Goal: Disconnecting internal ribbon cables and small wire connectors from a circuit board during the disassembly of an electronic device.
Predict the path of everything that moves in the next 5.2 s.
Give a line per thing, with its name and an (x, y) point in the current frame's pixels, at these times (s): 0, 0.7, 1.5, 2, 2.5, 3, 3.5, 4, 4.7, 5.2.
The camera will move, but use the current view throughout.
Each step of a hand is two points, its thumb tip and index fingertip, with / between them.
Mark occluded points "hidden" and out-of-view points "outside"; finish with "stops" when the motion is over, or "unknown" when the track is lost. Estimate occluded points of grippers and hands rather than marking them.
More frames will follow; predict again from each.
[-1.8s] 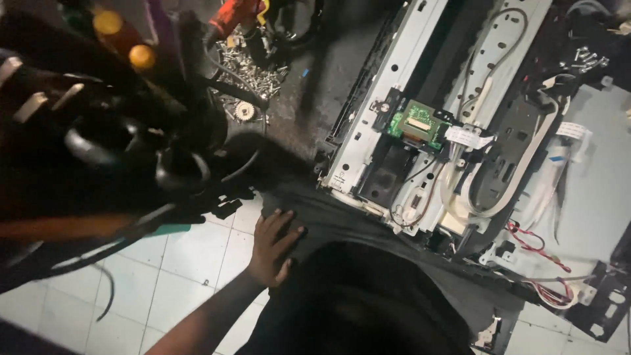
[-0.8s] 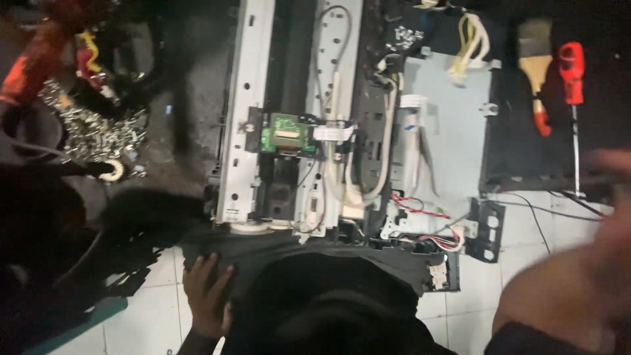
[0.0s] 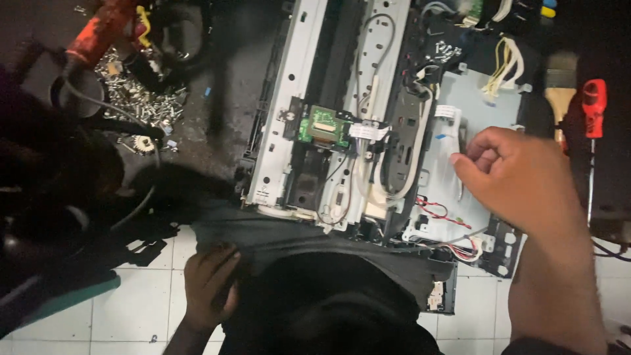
small green circuit board: (324, 127) (324, 127) (324, 127) (324, 127) (324, 127) (324, 127) (317, 159) (317, 167) stops
white flat ribbon cable: (367, 131) (367, 131) (367, 131) (367, 131) (367, 131) (367, 131) (359, 163) (358, 173) stops
metal tweezers: (461, 158) (461, 158) (461, 158) (461, 158) (461, 158) (461, 158) (461, 158) (461, 158) (490, 169) (534, 164)
black printhead carriage: (322, 134) (322, 134) (322, 134) (322, 134) (322, 134) (322, 134) (314, 164) (312, 162) (319, 166) (315, 175)
thin translucent plastic strip: (456, 239) (456, 239) (355, 261) (341, 282) (366, 277) stops
left hand: (231, 284)/(237, 259) (293, 189)/(323, 150) (288, 232)/(308, 233) (266, 263)/(278, 263) (228, 276)/(236, 272) (246, 258)/(246, 245) (240, 255)/(249, 246) (230, 269)/(247, 257) (279, 168)/(312, 149) (277, 173)/(311, 145)
right hand: (453, 163)/(465, 169) (431, 179)/(420, 148) (408, 303)/(405, 274) outside/(359, 306) (480, 306)/(482, 250) (423, 139)/(404, 118) (395, 152)/(387, 157) (461, 158)/(478, 151) (483, 151)/(483, 152) (522, 177)/(512, 161)

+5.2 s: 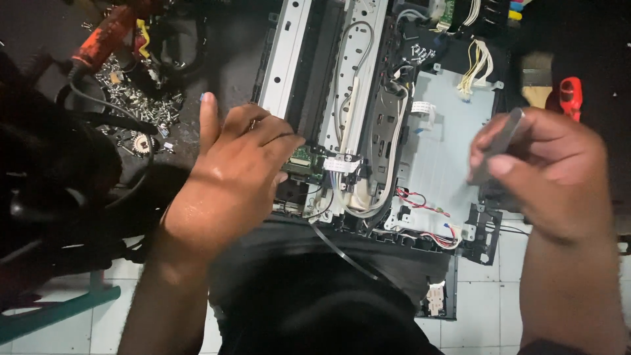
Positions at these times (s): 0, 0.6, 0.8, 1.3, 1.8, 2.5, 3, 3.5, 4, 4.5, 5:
metal tweezers: (498, 146) (402, 121) (393, 125) (389, 137) (344, 131) (389, 97) (381, 110) (381, 123) (371, 160) (377, 164) (369, 166)
black printhead carriage: (305, 170) (303, 171) (303, 171) (302, 171) (292, 167) (287, 168) (287, 167) (285, 169) (288, 167) stops
left hand: (266, 164)/(296, 137) (262, 159)/(299, 140) (261, 162)/(300, 140) (265, 164)/(301, 142) (356, 203)/(339, 200) (353, 187)/(347, 205) (352, 185)/(351, 202) (350, 186)/(349, 204) (361, 184)/(356, 203) (355, 180)/(358, 201) (364, 179)/(361, 205)
right hand: (489, 159)/(480, 145) (396, 125)/(395, 124) (381, 139)/(382, 134) (375, 150)/(379, 144) (341, 151)/(348, 143) (371, 122)/(372, 122) (367, 130)/(373, 128) (362, 145)/(393, 145) (376, 170)/(401, 174) (384, 159)/(400, 171) (383, 165)/(398, 171)

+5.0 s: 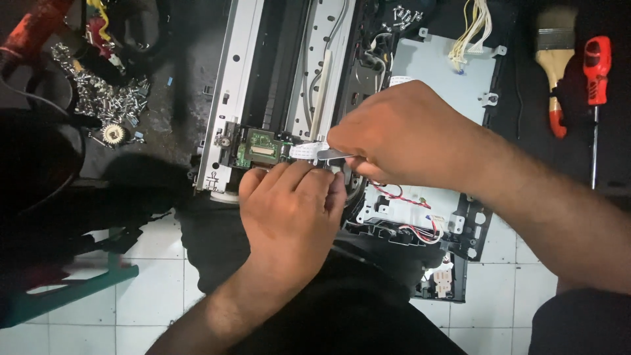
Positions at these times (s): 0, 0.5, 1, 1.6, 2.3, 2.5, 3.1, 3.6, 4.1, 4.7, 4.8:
metal tweezers: (335, 154) (342, 155) (342, 157) (378, 98) (401, 73) (381, 94) (360, 101) (339, 115) (345, 145) (321, 122) (319, 123)
left hand: (329, 169)/(323, 199) (335, 175)/(319, 192) (335, 173)/(319, 166) (325, 160)/(324, 176) (334, 168)/(329, 167) (335, 168)/(329, 170) (334, 172)/(329, 170) (329, 171)/(328, 166) (324, 166)/(324, 172) (321, 172)/(323, 174) (333, 175)/(323, 169)
right hand: (357, 151)/(371, 158) (367, 143)/(374, 152) (362, 149)/(371, 157) (342, 109)/(341, 124) (386, 91)/(383, 74) (361, 111)/(362, 103) (346, 82)/(346, 99) (321, 117)/(346, 145) (336, 151)/(350, 163) (314, 134)/(336, 149) (313, 133)/(336, 149)

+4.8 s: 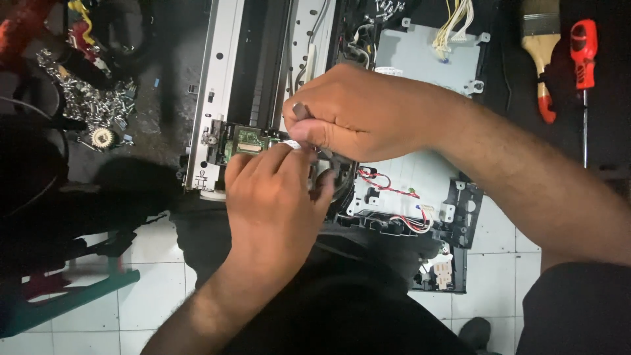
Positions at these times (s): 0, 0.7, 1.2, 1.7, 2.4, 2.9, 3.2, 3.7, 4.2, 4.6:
white flat ribbon cable: (292, 144) (290, 144) (294, 142) (303, 142) (305, 145) (300, 145) (299, 144) (293, 149) stops
metal tweezers: (302, 115) (313, 121) (307, 124) (326, 113) (300, 86) (332, 132) (330, 131) (327, 125) stops
black printhead carriage: (243, 150) (231, 148) (229, 149) (227, 149) (226, 150) (225, 150) (226, 149) (244, 157) stops
left hand: (322, 168)/(310, 162) (304, 168)/(313, 163) (306, 167)/(309, 170) (307, 168)/(314, 168) (309, 169)/(314, 158) (306, 170)/(313, 158) (303, 171)/(312, 162) (305, 177)/(302, 199) (324, 171)/(304, 183) (317, 170)/(303, 176)
right hand: (295, 125)/(321, 141) (304, 134)/(308, 141) (310, 141)/(296, 125) (315, 122)/(291, 126) (280, 54)/(264, 65) (323, 143)/(341, 162) (325, 141)/(336, 154) (333, 143)/(338, 155) stops

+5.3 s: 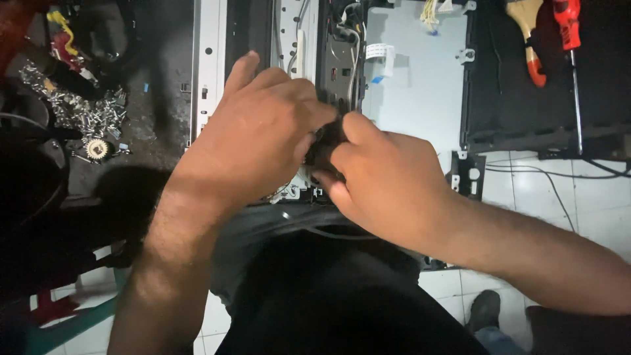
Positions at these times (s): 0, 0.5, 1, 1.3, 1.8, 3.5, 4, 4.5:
black printhead carriage: hidden hidden hidden hidden hidden (236, 155) (257, 149) (254, 150)
left hand: (302, 128)/(321, 132) (294, 121)/(312, 128) (311, 125)/(310, 127) (305, 119)/(303, 131) (296, 116)/(299, 135) (177, 140)/(192, 122) (196, 139)/(213, 107) (199, 145)/(208, 108)
right hand: (325, 179)/(345, 171) (333, 178)/(350, 179) (335, 167)/(353, 177) (334, 156)/(354, 173) (343, 162)/(354, 165) (258, 157)/(242, 124) (266, 156)/(256, 135) (263, 151)/(263, 138)

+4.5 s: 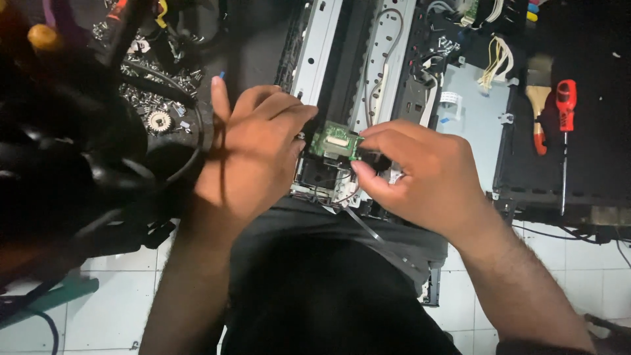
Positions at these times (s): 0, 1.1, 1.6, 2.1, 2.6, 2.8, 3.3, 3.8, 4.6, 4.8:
small green circuit board: (337, 141) (463, 69) (481, 54) (422, 15) (349, 7) (365, 12) (363, 30) stops
white flat ribbon cable: hidden (450, 145) (452, 102) (418, 56) (381, 64) (388, 73) (396, 54) stops
left hand: (293, 143)/(312, 113) (297, 143)/(315, 119) (290, 154)/(319, 116) (266, 280)/(267, 269) (243, 253)/(248, 240) (246, 255)/(249, 236) (244, 251)/(246, 233) (239, 246)/(241, 227) (278, 258)/(272, 245) (316, 241)/(317, 230)
right hand: (359, 161)/(367, 150) (486, 106)/(490, 93) (490, 72)/(496, 72) (429, 10)/(439, 15) (366, 25)/(375, 24) (378, 28)/(389, 31) (424, 63)/(435, 51) (506, 136)/(494, 106) (470, 186)/(478, 179) (452, 199)/(454, 205)

